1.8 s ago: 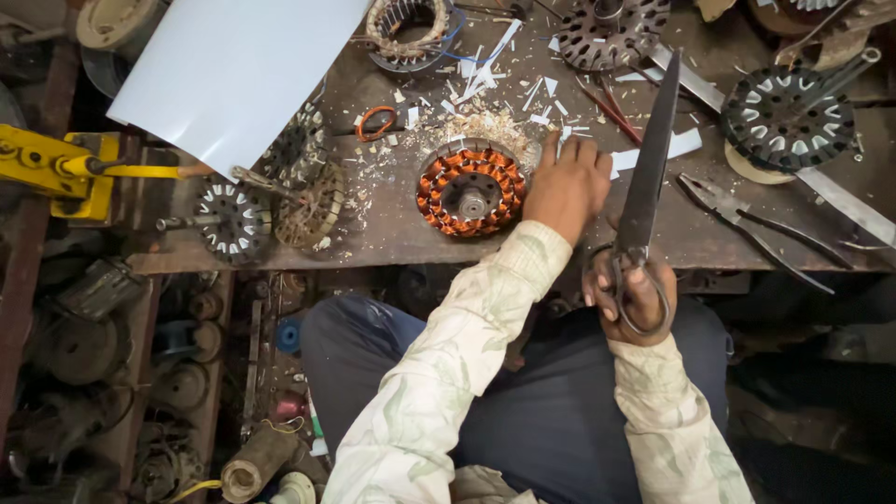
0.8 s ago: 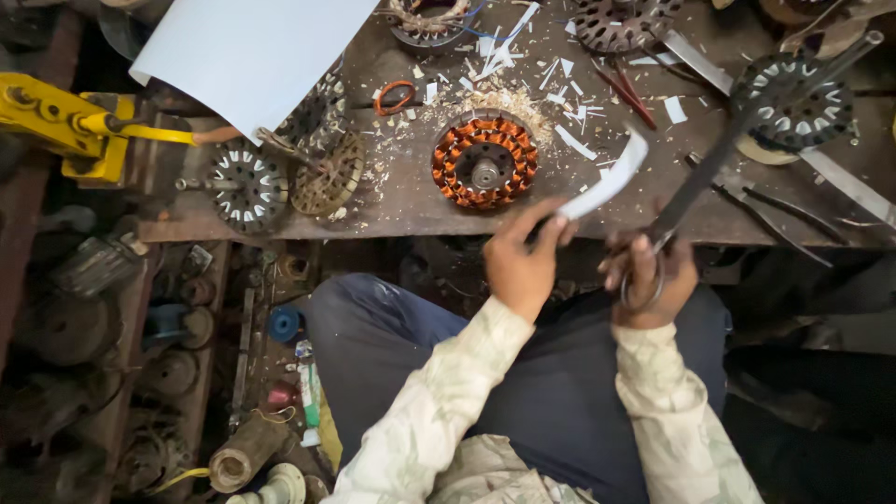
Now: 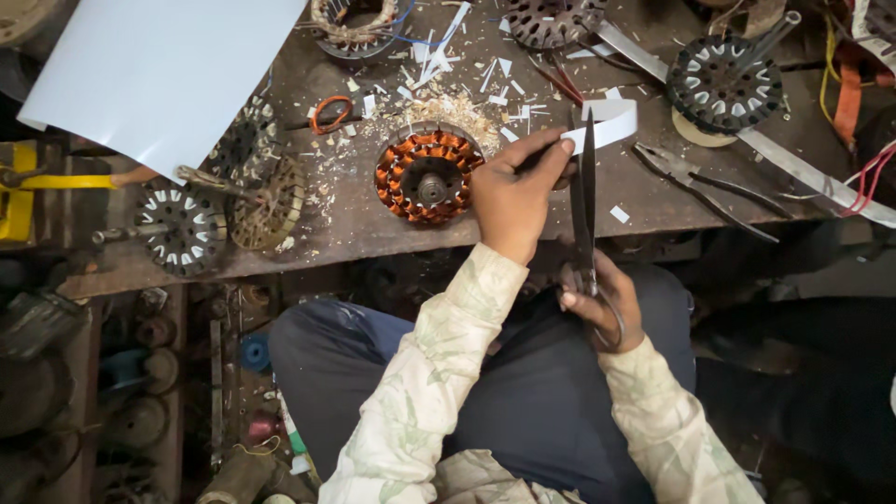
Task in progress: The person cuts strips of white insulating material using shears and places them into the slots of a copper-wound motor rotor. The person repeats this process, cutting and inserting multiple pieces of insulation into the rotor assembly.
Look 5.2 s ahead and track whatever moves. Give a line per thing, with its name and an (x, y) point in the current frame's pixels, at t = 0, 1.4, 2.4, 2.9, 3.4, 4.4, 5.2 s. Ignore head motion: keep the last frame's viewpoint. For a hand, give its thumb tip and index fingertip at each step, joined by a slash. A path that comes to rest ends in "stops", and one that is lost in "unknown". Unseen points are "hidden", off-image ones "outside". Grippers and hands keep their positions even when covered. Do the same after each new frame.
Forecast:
large metal shears: (584, 238) (572, 221) (555, 245) (577, 292) (621, 186) (611, 179) (611, 179)
long white insulation strip: (624, 120) (610, 167) stops
small white insulation piece: hidden (521, 150) (521, 170) (488, 264) (498, 302) (502, 309) (501, 310)
left hand: (564, 147)/(561, 133) (519, 155)/(515, 137) (513, 176)/(510, 165) (482, 271)/(475, 262) (491, 305)/(489, 296) (499, 312)/(500, 303) (490, 311)/(491, 308)
right hand: (563, 300)/(565, 241) (562, 277)/(554, 232) (545, 307)/(542, 258) (560, 339)/(591, 283) (625, 221)/(637, 183) (510, 316)/(509, 303) (508, 319)/(508, 309)

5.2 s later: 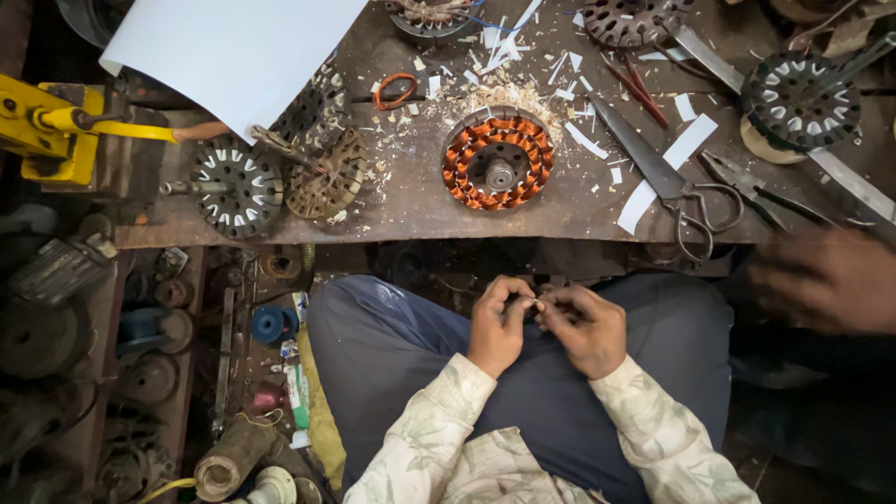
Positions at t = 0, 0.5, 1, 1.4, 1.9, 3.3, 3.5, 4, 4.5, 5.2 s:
copper-wound motor rotor: (497, 161) (497, 161) (497, 161) (497, 161) (503, 147) (505, 176) stops
small white insulation piece: (538, 300) (544, 297) (538, 301) (539, 302) (585, 186) hidden hidden hidden (522, 196) (524, 206)
left hand: (525, 299)/(527, 297) (536, 304)/(530, 286) (531, 300)/(531, 296) (533, 303)/(532, 298) (513, 156)/(473, 98) (508, 202)/(493, 157) (511, 193)/(502, 181) (503, 199)/(492, 189) (504, 206)/(503, 197) (513, 205)/(505, 195)
right hand: (545, 309)/(545, 299) (554, 306)/(552, 294) (549, 312)/(549, 297) (547, 312)/(548, 301) (588, 195)/(601, 186) (543, 209)/(540, 191) (538, 207)/(533, 189) (532, 209)/(526, 183) (532, 209)/(527, 193) (532, 214)/(534, 200)

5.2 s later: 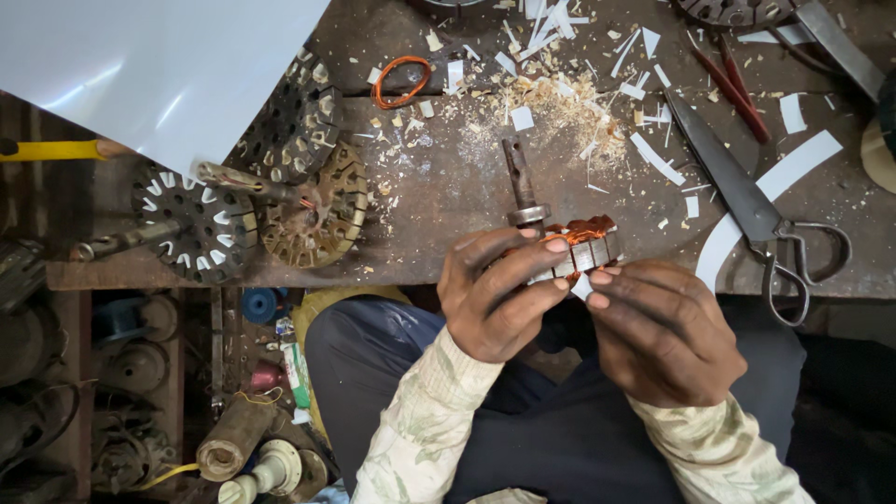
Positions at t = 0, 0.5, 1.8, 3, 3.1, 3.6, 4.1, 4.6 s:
copper-wound motor rotor: (561, 252) (562, 249) (556, 251) (546, 280) (547, 278) (546, 282) stops
small white insulation piece: (581, 287) (583, 277) (573, 268) hidden hidden hidden hidden hidden
left hand: (563, 276)/(558, 283) (575, 276)/(563, 280) (584, 289)/(537, 265) (590, 345)/(536, 311) (590, 344)/(548, 303) (583, 345)/(577, 304) (586, 345)/(570, 289) (596, 348)/(584, 290)
right hand: (589, 293)/(599, 291) (605, 287)/(599, 281) (586, 282)/(595, 235) (582, 336)/(605, 305) (585, 337)/(607, 306) (584, 345)/(607, 314) (588, 340)/(611, 313) (598, 341)/(621, 310)

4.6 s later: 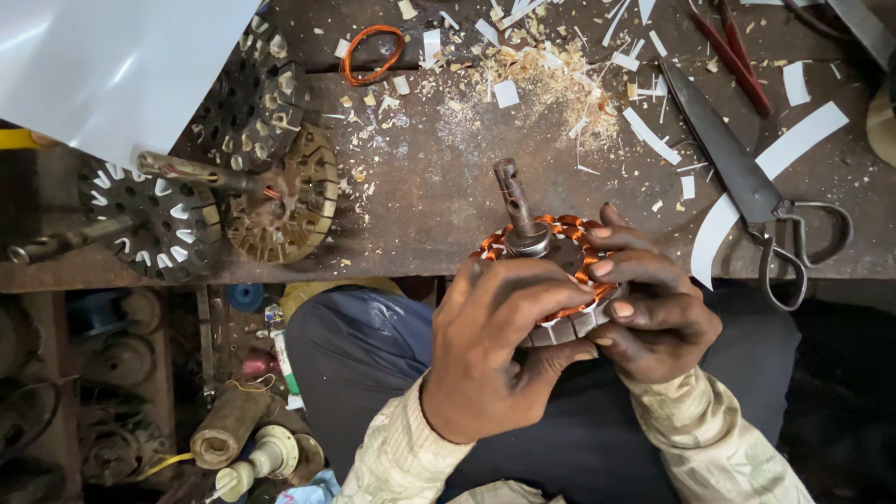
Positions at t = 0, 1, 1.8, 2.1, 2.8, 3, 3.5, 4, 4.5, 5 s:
large metal shears: (753, 193) (753, 193) (790, 193) (777, 195) (700, 367) (707, 330) (685, 308) (682, 303) (815, 228) (851, 259)
long white insulation strip: (759, 164) (759, 164) (759, 164) (723, 179) (859, 220) outside outside outside stops
copper-wound motor rotor: (546, 277) (576, 210) (541, 191) stops
small white insulation piece: hidden hidden hidden hidden hidden hidden hidden (677, 212) (634, 292) (634, 332)
left hand: (593, 352)/(580, 293) (606, 238)/(607, 175) (728, 370)/(770, 346) (689, 299)/(717, 280) (705, 229)/(697, 202) (717, 240)/(710, 214) (688, 225)/(681, 206) (671, 223)/(664, 202) (623, 297)/(622, 276) (616, 325)/(617, 308)
right hand: (595, 342)/(620, 309) (655, 235)/(708, 196) (789, 259)/(820, 222) (777, 261)/(808, 217) (680, 430)/(668, 336) (653, 402)/(676, 305) (635, 378)/(659, 299) (637, 362)/(667, 296) (778, 266)/(831, 241) (644, 353)/(662, 336)

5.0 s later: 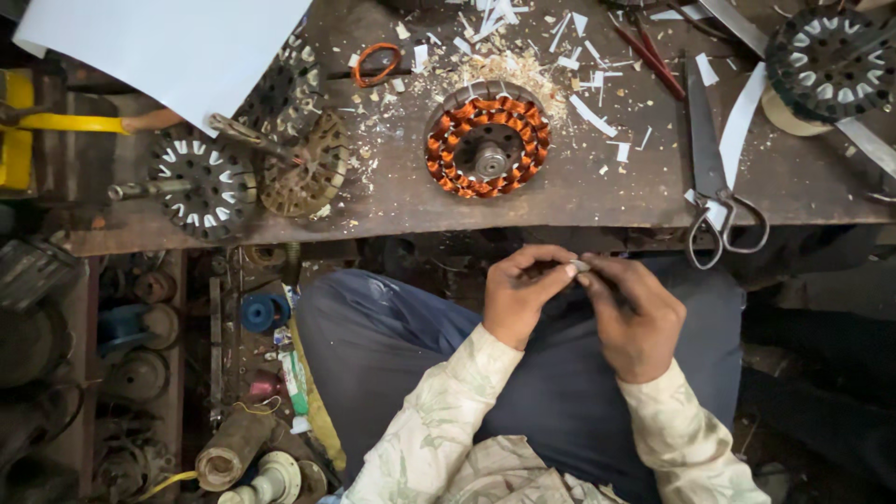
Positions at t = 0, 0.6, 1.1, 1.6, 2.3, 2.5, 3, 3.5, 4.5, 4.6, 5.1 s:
copper-wound motor rotor: (487, 143) (487, 143) (487, 143) (487, 143) (487, 143) (487, 143) (487, 143) (493, 153) (521, 181) stops
small white insulation piece: (580, 266) (572, 263) (566, 256) (582, 260) (565, 256) (568, 260) (587, 264) (547, 161) hidden hidden hidden
left hand: (569, 270)/(568, 256) (562, 266)/(566, 256) (557, 258)/(557, 254) (560, 256)/(557, 233) (553, 253)/(555, 247) (556, 256)/(556, 253) (567, 260)/(564, 234) (518, 144)/(521, 67) (524, 200)/(516, 139) (523, 197)/(502, 147) (505, 194)/(508, 187)
right hand: (585, 275)/(595, 254) (580, 274)/(582, 264) (572, 262)/(574, 253) (588, 261)/(592, 251) (575, 266)/(578, 250) (579, 269)/(578, 257) (589, 270)/(592, 259) (547, 173)/(553, 137) (555, 210)/(555, 187) stops

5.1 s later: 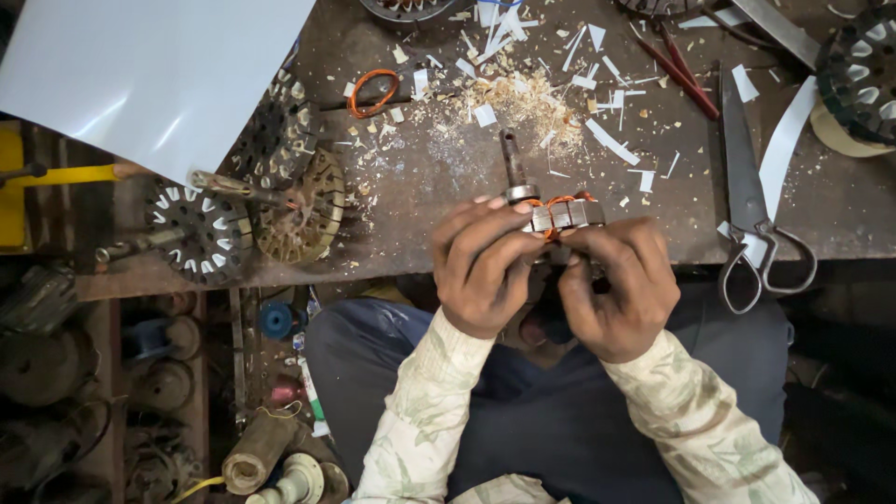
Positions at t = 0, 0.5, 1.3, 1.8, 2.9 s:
copper-wound motor rotor: (547, 220) (545, 222) (542, 223) (545, 228) (555, 244)
left hand: (527, 237)/(531, 236) (524, 242)/(526, 237) (523, 245)/(521, 245) (523, 243)/(524, 238) (549, 265)/(548, 266)
right hand: (580, 256)/(580, 232) (574, 259)/(573, 234) (567, 265)/(570, 236) (568, 266)/(571, 240) (574, 271)/(586, 265)

